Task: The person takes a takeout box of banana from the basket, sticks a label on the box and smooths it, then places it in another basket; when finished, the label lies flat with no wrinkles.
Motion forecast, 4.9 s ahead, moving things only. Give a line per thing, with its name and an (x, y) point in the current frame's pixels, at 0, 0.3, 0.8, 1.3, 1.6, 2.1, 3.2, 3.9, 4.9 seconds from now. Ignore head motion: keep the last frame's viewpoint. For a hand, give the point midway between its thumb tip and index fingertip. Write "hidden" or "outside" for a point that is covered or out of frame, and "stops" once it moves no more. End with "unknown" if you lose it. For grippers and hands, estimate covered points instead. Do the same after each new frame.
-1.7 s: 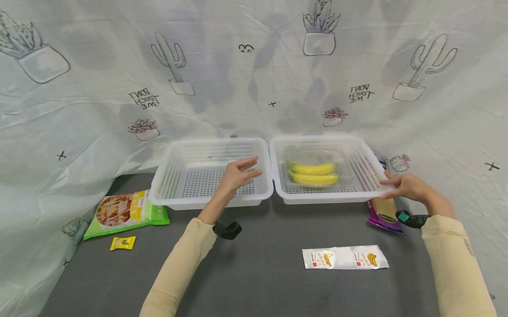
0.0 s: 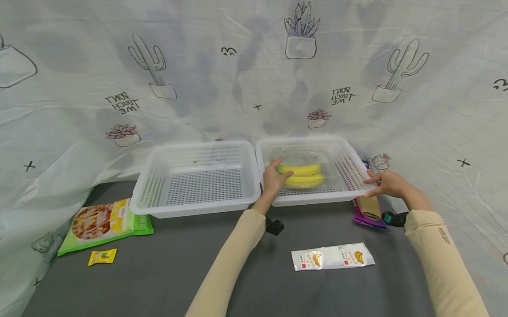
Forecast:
clear plastic box of bananas: (303, 170) (303, 170) (304, 169) (306, 169) (306, 168) (307, 166) (310, 165) (305, 169) (314, 192)
left hand: (286, 164) (286, 164) (288, 168) (298, 171) (300, 172) (298, 172) (294, 169) (287, 174) (285, 204)

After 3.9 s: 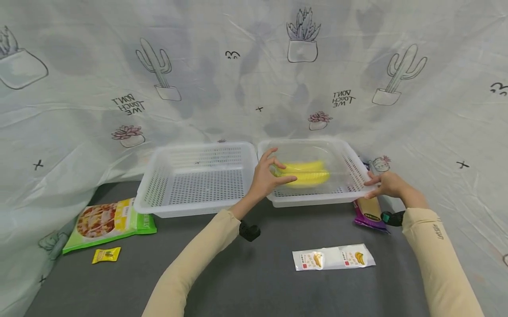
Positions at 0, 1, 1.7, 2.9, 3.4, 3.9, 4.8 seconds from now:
clear plastic box of bananas: (306, 169) (315, 191) (308, 229) (268, 248) (250, 247) (233, 249) (214, 245)
left hand: (288, 175) (287, 203) (276, 246) (238, 274) (219, 275) (201, 278) (177, 270)

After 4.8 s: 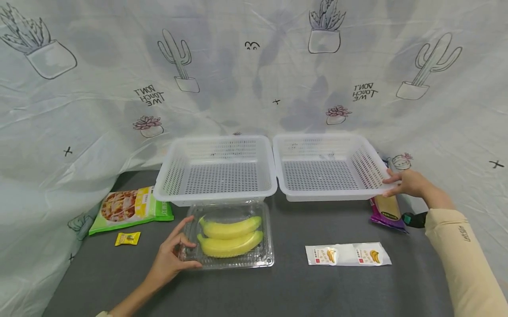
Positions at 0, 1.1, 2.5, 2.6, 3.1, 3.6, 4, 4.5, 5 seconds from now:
left hand: (193, 258) (190, 252) (277, 241) (289, 245) (316, 256) (310, 262) stops
right hand: (383, 190) (384, 191) (365, 236) (359, 241) (343, 252) (336, 255) (334, 258) (334, 257) (332, 254)

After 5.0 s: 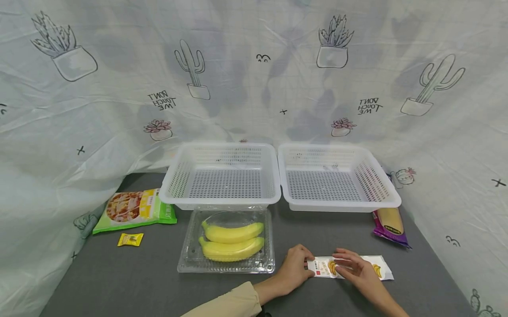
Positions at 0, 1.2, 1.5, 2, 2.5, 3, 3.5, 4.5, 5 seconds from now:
white banana label sticker: (326, 267) (327, 268) (327, 269) (338, 260) (345, 259) (346, 259) (341, 257) (332, 252) (315, 248)
left hand: (313, 271) (313, 269) (313, 270) (313, 269) (319, 266) (296, 259) (245, 244) (193, 253) (193, 254)
right hand: (333, 264) (334, 272) (336, 273) (345, 265) (354, 265) (354, 266) unknown

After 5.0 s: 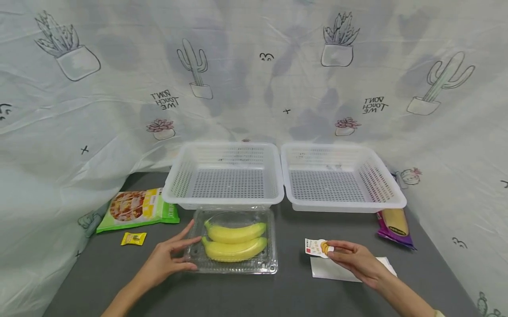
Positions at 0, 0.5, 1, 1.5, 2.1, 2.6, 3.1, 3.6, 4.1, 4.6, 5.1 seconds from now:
white banana label sticker: (318, 248) (307, 237) (289, 226) (273, 223) (258, 223) (244, 225) (237, 228) (236, 231) stops
right hand: (325, 251) (316, 240) (295, 229) (280, 225) (265, 225) (250, 226) (241, 226) (238, 225) (233, 229) stops

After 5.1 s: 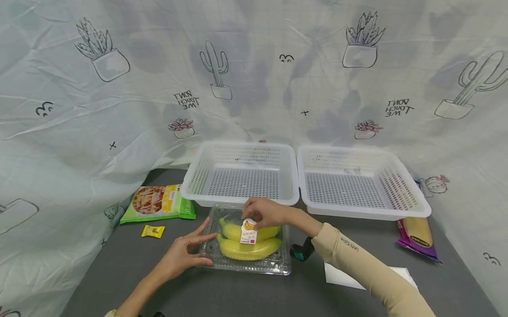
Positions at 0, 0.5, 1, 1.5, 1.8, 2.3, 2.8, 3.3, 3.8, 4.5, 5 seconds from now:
left hand: (211, 250) (211, 250) (211, 250) (211, 250) (205, 244) (184, 200) (192, 189) (190, 189) (191, 198) (190, 188) (191, 189)
right hand: (244, 227) (243, 219) (240, 232) (244, 248) (262, 257) (269, 260) (263, 256) (265, 263) (269, 268) (275, 265) (275, 263)

